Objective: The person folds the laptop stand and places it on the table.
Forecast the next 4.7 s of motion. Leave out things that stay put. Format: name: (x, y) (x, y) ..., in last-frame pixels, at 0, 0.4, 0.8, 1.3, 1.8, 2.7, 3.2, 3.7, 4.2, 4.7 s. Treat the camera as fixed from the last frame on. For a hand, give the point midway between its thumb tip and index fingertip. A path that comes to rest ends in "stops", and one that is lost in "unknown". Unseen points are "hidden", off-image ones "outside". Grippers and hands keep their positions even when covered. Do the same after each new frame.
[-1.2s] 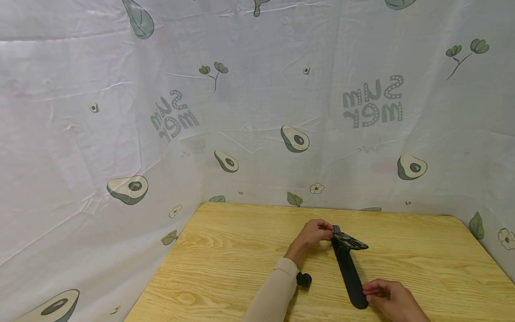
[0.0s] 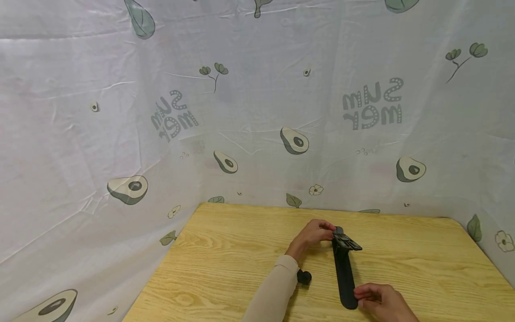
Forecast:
right hand: (348, 296) (346, 297) (344, 296) (343, 295) (346, 271) (352, 245) (345, 241) (342, 241) stops

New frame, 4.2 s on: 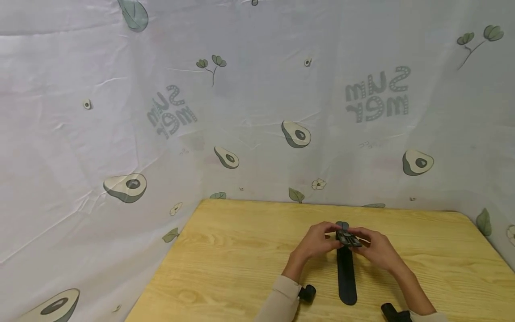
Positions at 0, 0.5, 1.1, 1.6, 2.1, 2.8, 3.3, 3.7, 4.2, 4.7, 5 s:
left hand: (337, 236) (336, 234) (335, 234) (334, 235) (335, 236) (335, 239) (335, 243) (335, 245) (334, 248) (333, 250) (333, 253)
right hand: (342, 239) (344, 239) (345, 238) (346, 238) (346, 238) (347, 240) (346, 245) (346, 246) (346, 249) (346, 252) (346, 256)

